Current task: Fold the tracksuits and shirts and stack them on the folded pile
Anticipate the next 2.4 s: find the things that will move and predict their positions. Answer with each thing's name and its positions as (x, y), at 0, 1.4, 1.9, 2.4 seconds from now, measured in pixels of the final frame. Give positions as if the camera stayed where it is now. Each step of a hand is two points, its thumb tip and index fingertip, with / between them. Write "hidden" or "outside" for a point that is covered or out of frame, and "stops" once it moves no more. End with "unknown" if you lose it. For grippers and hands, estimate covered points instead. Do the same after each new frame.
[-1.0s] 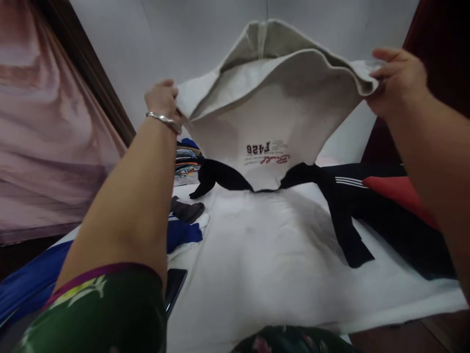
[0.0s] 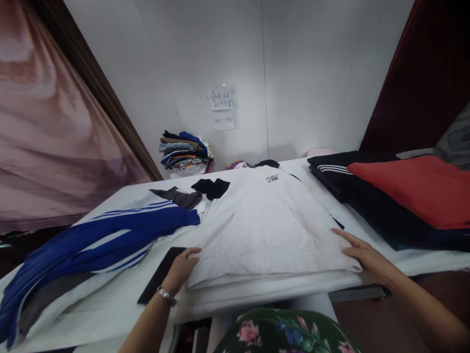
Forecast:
left hand: (198, 259)/(202, 253) (253, 261)/(257, 252) (328, 243)/(319, 225) (333, 234)/(327, 221)

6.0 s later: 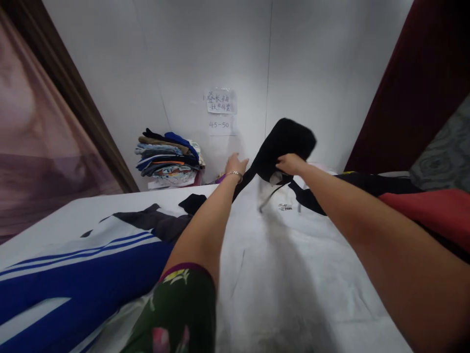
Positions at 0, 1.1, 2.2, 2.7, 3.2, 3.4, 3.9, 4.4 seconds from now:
white hoodie with black sleeves: (268, 245) (265, 249) (290, 270) (290, 274) (288, 270) (286, 270) (280, 261) (278, 261)
left hand: (247, 162)/(240, 156) (202, 205)/(197, 203) (213, 313)/(198, 294) (201, 343)/(192, 311) (212, 327)/(200, 303) (243, 294)/(233, 270) (233, 283)/(222, 262) (229, 279)/(221, 261)
right hand: (274, 169)/(271, 167) (301, 236)/(299, 227) (404, 321)/(391, 294) (419, 329)/(399, 305) (381, 302)/(366, 282) (328, 266)/(320, 245) (329, 242)/(328, 231) (326, 240)/(325, 230)

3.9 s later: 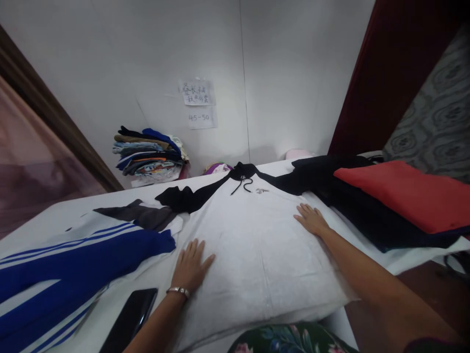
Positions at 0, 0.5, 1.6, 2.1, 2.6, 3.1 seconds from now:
white hoodie with black sleeves: (253, 235) (252, 236) (249, 231) (249, 226) (248, 225) (246, 227)
left hand: (211, 257)/(202, 242) (208, 254)/(201, 241) (208, 225)/(198, 219) stops
right hand: (296, 216)/(297, 207) (293, 214)/(295, 207) (287, 221)/(286, 212) (313, 177)/(314, 176) (323, 157)/(318, 161) (275, 207)/(270, 201)

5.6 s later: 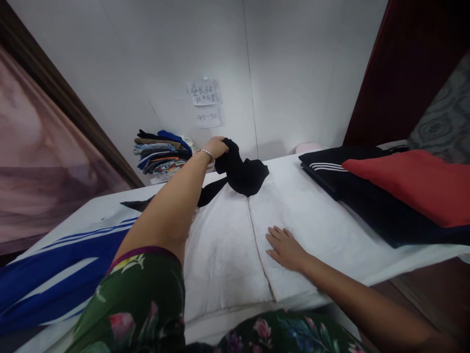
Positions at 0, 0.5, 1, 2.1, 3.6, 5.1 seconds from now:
white hoodie with black sleeves: (244, 233) (245, 236) (247, 229) (247, 225) (246, 220) (246, 228)
left hand: (228, 153)/(230, 147) (268, 220)/(274, 216) (271, 232)/(268, 223) (246, 201)/(240, 197) (253, 207)/(249, 200) (285, 244)/(283, 233)
right hand: (269, 252)/(265, 237) (280, 212)/(275, 210) (279, 222)/(280, 207) (264, 185)/(267, 178) (257, 182)/(262, 177) (306, 272)/(296, 250)

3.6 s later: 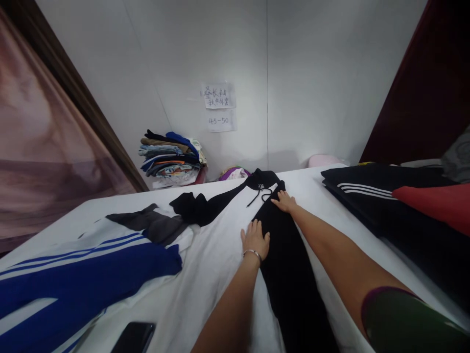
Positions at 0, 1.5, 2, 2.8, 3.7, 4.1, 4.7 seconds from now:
white hoodie with black sleeves: (257, 247) (261, 270) (257, 278) (261, 269) (258, 265) (258, 262) (253, 264)
left hand: (267, 233)/(261, 222) (318, 305)/(310, 282) (310, 297)/(308, 280) (260, 231)/(259, 239) (277, 243)/(266, 229) (277, 245)/(267, 231) (202, 213)/(202, 212)
right hand: (272, 199)/(278, 192) outside/(336, 320) (323, 352)/(312, 297) outside/(299, 326) outside/(299, 325) (287, 290)/(285, 260) (287, 293)/(285, 268)

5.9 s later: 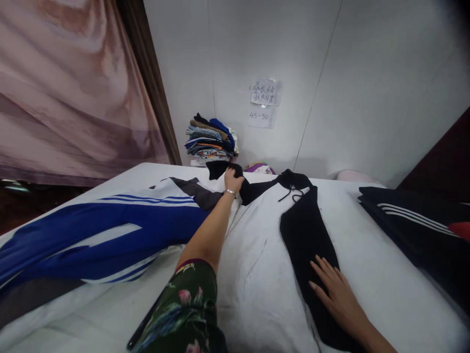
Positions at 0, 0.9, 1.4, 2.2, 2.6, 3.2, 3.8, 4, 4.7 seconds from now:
white hoodie with black sleeves: (275, 240) (284, 254) (287, 253) (280, 264) (276, 264) (297, 269) (316, 267) (326, 275) (307, 260)
left hand: (244, 178)/(242, 171) (231, 247)/(229, 239) (234, 238)/(233, 247) (231, 241)/(231, 239) (236, 242)/(233, 247) (286, 266)/(269, 275) (313, 276)/(301, 286) (291, 255)/(291, 269) (287, 264)/(294, 274)
right hand: (312, 284)/(309, 263) (354, 250)/(358, 242) (363, 234)/(362, 226) (370, 98)/(373, 90) (335, 82)/(338, 77) (388, 56)/(390, 53) (435, 94)/(434, 86) (395, 181)/(387, 177) (324, 292)/(313, 276)

